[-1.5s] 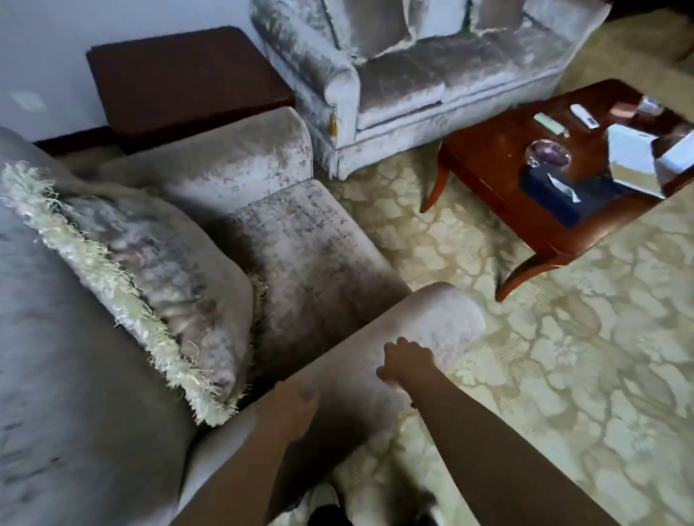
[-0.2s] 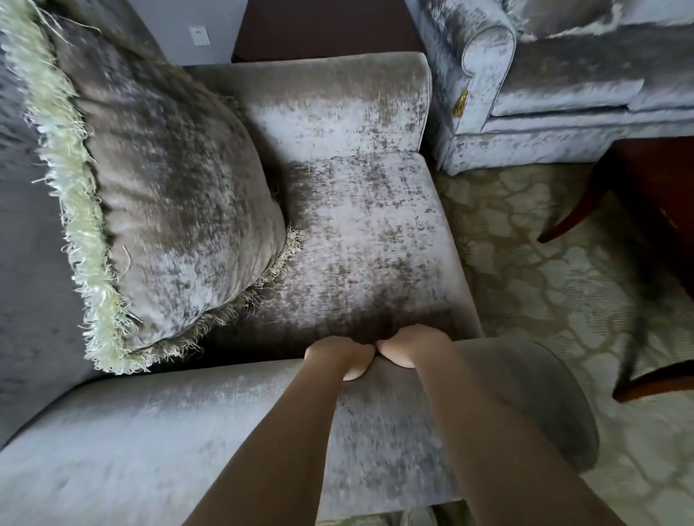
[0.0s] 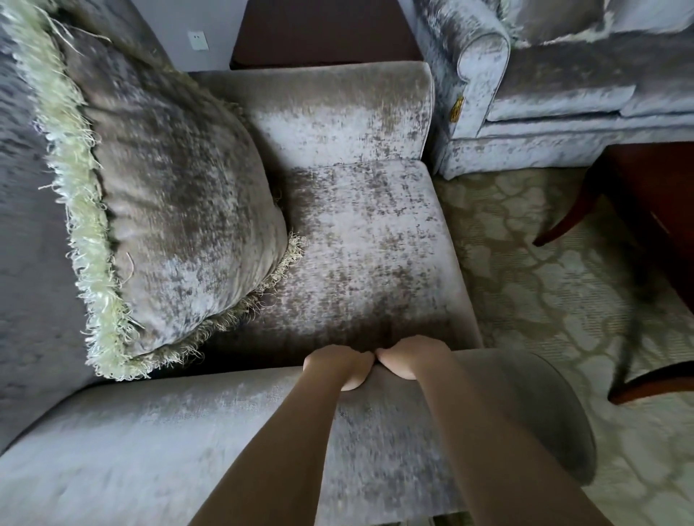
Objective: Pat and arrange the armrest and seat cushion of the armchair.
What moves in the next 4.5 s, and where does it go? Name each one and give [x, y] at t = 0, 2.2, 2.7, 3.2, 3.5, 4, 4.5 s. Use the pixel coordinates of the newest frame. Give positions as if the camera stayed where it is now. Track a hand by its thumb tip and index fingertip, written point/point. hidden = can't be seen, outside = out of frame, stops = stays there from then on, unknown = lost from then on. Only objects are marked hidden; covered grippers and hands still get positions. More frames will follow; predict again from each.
grey velvet armchair: [312, 269] hidden [323, 271] [325, 269] [318, 251] stops

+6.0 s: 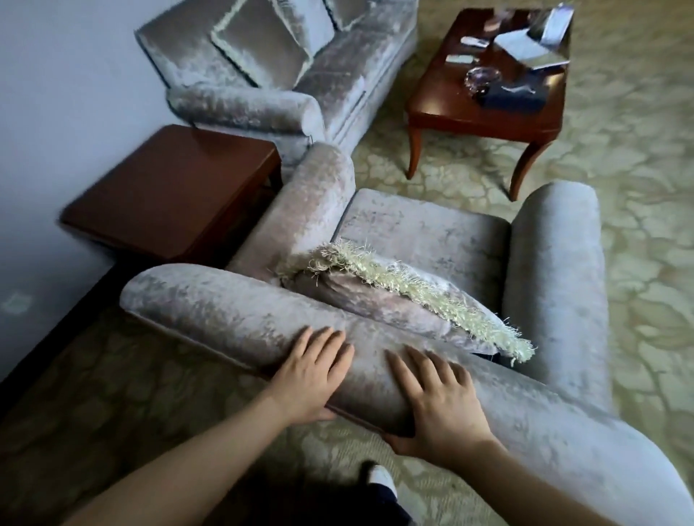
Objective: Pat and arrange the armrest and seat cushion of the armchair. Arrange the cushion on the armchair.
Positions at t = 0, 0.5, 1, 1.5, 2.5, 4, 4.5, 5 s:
grey cushion with pale green fringe: [401, 298] [401, 298] [392, 294] [400, 291] [400, 286] [416, 269] [416, 266] [407, 259]
left hand: [318, 443]/[330, 362] [310, 448]/[332, 366] [358, 292]/[366, 283] [395, 254]/[388, 255] [377, 233]/[366, 232] [389, 234]/[381, 231] [391, 212]/[382, 219] [375, 227]/[369, 222]
right hand: [383, 448]/[396, 361] [352, 450]/[408, 382] [378, 303]/[384, 300] [415, 259]/[422, 272] [385, 232]/[384, 245] [398, 226]/[398, 230] [398, 216]/[396, 223] [388, 216]/[387, 217]

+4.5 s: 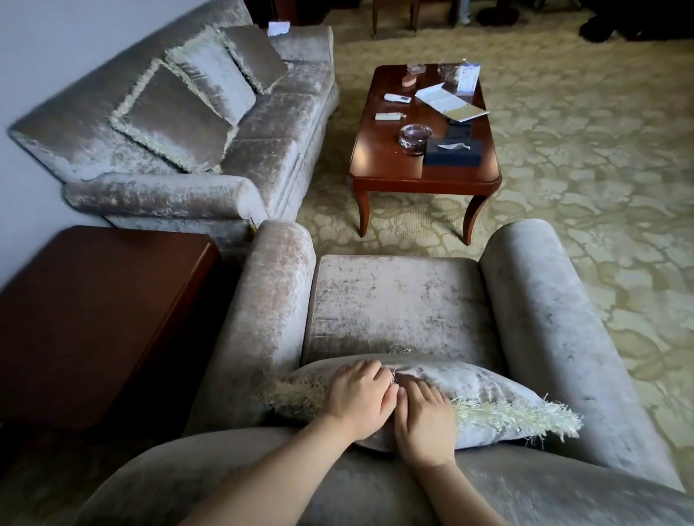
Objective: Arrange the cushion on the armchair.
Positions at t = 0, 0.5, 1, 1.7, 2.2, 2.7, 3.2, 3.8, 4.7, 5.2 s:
grey cushion with pale green fringe: [418, 399] [405, 397] [397, 391] [408, 398] [418, 397] stops
left hand: [393, 385]/[381, 392] [374, 403]/[366, 401] [382, 385]/[377, 383] [397, 411]/[385, 394] outside/[379, 477] outside/[465, 501] outside/[532, 501] outside/[302, 482] [270, 478]/[268, 446] outside
right hand: [402, 389]/[397, 386] [387, 386]/[384, 379] [395, 378]/[390, 375] [410, 417]/[418, 406] outside/[449, 519] outside outside outside/[373, 482] [264, 505]/[290, 471] outside

